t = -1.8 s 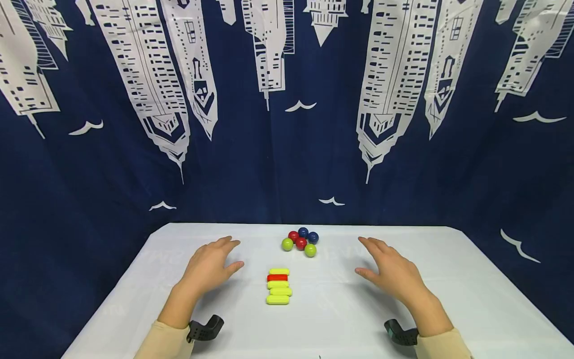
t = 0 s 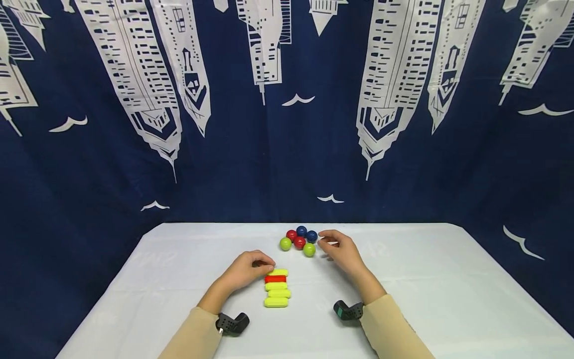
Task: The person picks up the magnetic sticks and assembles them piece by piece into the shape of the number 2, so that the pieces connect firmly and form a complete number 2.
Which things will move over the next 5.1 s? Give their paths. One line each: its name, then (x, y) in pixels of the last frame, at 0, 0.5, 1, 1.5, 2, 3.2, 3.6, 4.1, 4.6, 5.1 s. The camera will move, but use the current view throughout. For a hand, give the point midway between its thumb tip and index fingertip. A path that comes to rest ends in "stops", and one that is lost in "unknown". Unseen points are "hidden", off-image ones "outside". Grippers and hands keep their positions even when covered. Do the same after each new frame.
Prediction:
yellow magnetic stick: (278, 272) (278, 272) (278, 272) (278, 271) (277, 269) (281, 262) (287, 259) (290, 261) stops
green magnetic ball: (309, 249) (308, 250) (309, 250) (310, 251) (310, 253) (311, 263) stops
left hand: (280, 267) (279, 267) (279, 269) (279, 269) (278, 268) (282, 265) (288, 261) (291, 261) stops
right hand: (326, 239) (318, 246) (316, 248) (316, 250) (318, 253) (316, 262) stops

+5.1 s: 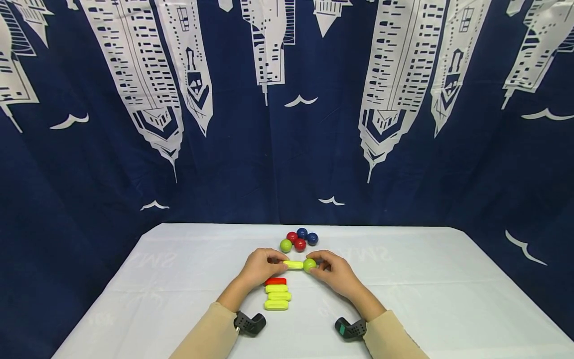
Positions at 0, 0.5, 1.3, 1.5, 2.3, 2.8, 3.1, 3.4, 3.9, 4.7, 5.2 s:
green magnetic ball: (285, 245) (285, 245) (285, 245) (285, 245) (284, 248) (285, 254) (286, 255) (284, 255) stops
left hand: (294, 264) (292, 259) (288, 242) (289, 241) (291, 248) (292, 248) (293, 253) stops

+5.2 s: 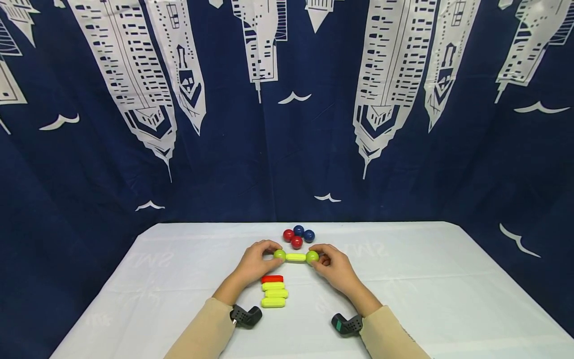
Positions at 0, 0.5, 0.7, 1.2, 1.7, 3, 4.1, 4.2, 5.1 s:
red magnetic stick: (273, 279) (273, 279) (273, 279) (273, 279) (273, 279) (273, 279) (272, 278) (274, 278) (286, 278)
right hand: (317, 257) (317, 256) (317, 256) (316, 257) (316, 256) (301, 258) (287, 276) (287, 276) (300, 278)

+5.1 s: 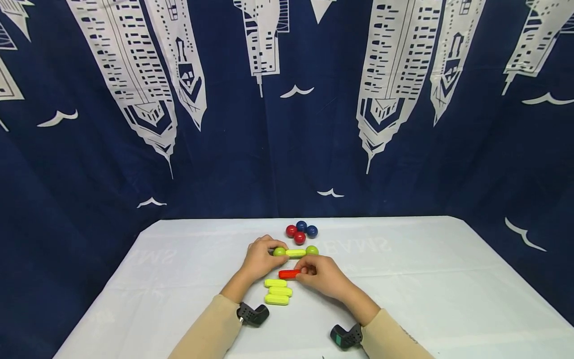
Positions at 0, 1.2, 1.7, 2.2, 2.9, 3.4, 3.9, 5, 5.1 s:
red magnetic stick: (290, 274) (320, 269) (319, 270) (319, 267) (320, 264) (315, 268) stops
right hand: (303, 274) (334, 271) (329, 273) (330, 272) (330, 270) (325, 271) stops

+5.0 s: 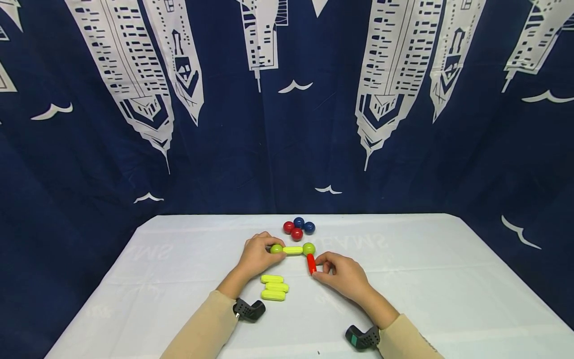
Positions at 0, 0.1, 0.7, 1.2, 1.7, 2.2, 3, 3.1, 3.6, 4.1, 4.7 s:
blue magnetic ball: (309, 227) (309, 227) (309, 227) (309, 227) (309, 227) (309, 227) (311, 229) (312, 230) (316, 243) (320, 267) (316, 280)
right hand: (321, 270) (321, 270) (321, 270) (322, 264) (323, 232) (315, 225) (318, 229) (319, 229) (323, 242) (326, 266) (321, 280)

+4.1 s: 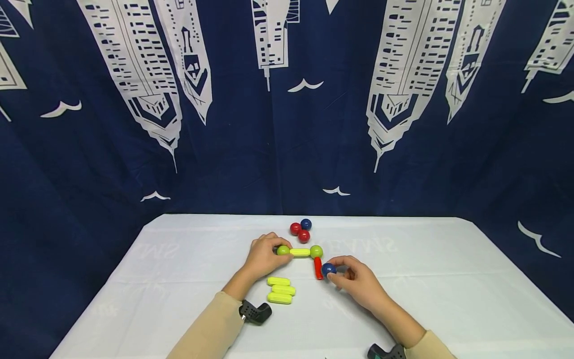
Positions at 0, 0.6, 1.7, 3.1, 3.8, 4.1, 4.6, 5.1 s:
blue magnetic ball: (328, 270) (324, 284) (320, 286) (320, 287) stops
red magnetic ball: (295, 228) (295, 228) (295, 228) (300, 232) (309, 237) (313, 240) (319, 245) (337, 257)
red magnetic ball: (304, 236) (304, 236) (304, 236) (314, 236) (322, 236) (326, 240) (335, 246) (360, 262)
left hand: (297, 253) (295, 253) (311, 247) (315, 253) (314, 253) (315, 254) (316, 253) (305, 253)
right hand: (334, 270) (329, 284) (325, 286) stops

